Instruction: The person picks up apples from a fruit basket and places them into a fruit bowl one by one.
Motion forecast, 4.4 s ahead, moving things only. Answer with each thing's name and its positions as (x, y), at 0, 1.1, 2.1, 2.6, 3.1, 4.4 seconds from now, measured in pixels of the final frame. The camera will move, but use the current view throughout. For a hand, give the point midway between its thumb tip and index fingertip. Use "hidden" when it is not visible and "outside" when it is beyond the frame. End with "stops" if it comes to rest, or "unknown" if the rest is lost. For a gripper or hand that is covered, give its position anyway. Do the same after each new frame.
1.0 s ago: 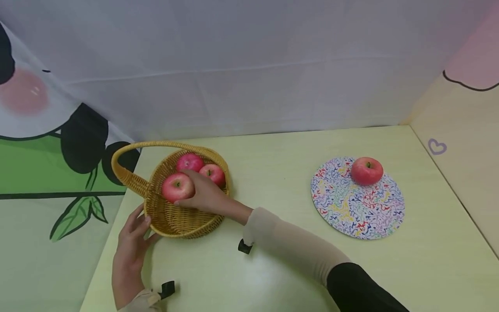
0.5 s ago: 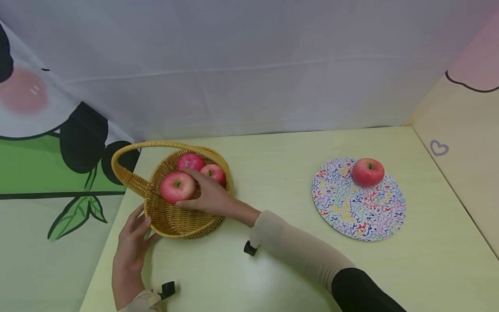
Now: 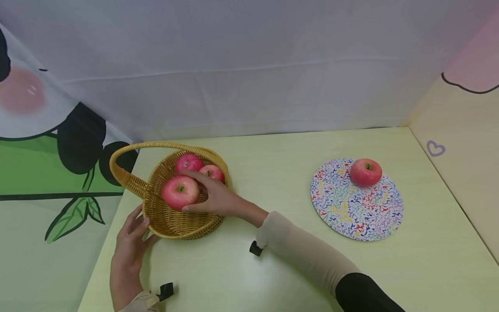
red apple: (181, 193) (205, 201) (235, 199) (253, 190) (277, 181) (323, 176)
right hand: (175, 191) (199, 199) (229, 198) (249, 190) (273, 180) (317, 174)

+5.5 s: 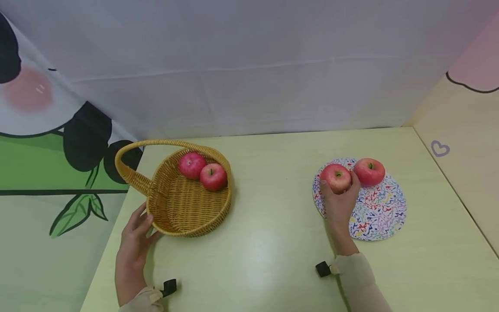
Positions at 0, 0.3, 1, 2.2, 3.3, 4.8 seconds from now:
right hand: (329, 175) (330, 175) (330, 176) (329, 169) (285, 175) (202, 194)

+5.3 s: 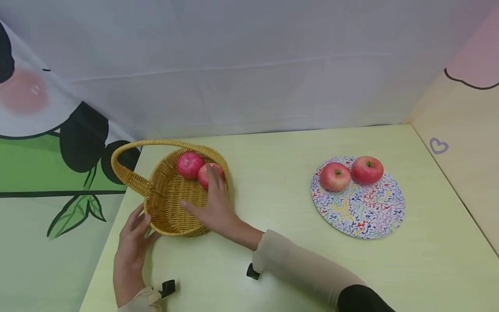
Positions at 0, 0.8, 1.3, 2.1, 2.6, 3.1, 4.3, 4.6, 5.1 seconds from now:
red apple: (211, 177) (208, 175) (207, 177) (205, 177) (204, 177) (204, 176) (193, 184) (192, 187) (196, 196)
right hand: (188, 181) (189, 171) (190, 177) (197, 174) (198, 172) (197, 174) (184, 182) (181, 185) (184, 195)

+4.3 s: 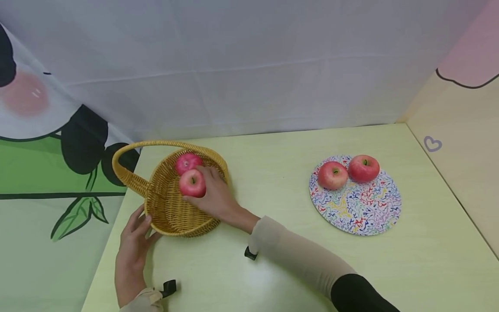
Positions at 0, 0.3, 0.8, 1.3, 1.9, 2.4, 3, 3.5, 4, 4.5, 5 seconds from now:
red apple: (193, 184) (192, 187) (196, 195) (208, 203) (240, 199) (268, 188) (306, 179) (341, 178) (364, 186) (375, 192) (373, 193)
right hand: (183, 182) (181, 185) (185, 195) (197, 205) (228, 200) (258, 188) (297, 176) (332, 173) (358, 180) (370, 187) (369, 188)

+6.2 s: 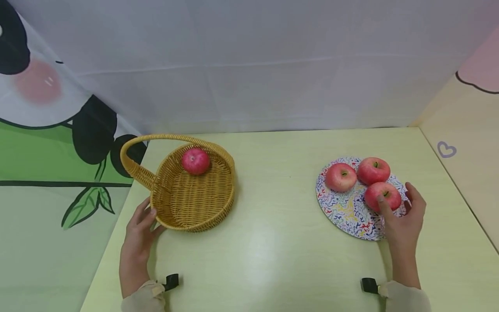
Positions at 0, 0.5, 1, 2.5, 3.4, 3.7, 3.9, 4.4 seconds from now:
right hand: (386, 188) (374, 183) (345, 183) (226, 196) (194, 177) (191, 168) (190, 166) (187, 159)

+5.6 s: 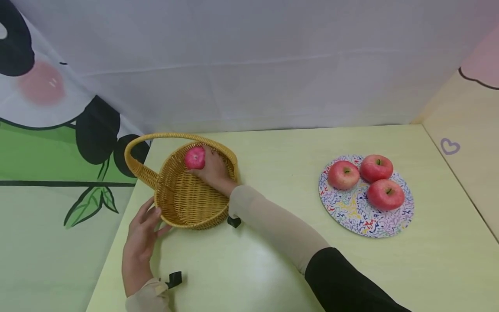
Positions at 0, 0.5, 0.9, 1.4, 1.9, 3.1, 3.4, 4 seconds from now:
deep pink-red apple: (196, 158) (193, 157) (191, 163) (189, 176) (194, 191) (260, 193) (273, 189) (308, 183)
right hand: (190, 157) (187, 155) (185, 161) (182, 174) (188, 189) (254, 194) (267, 190) (301, 183)

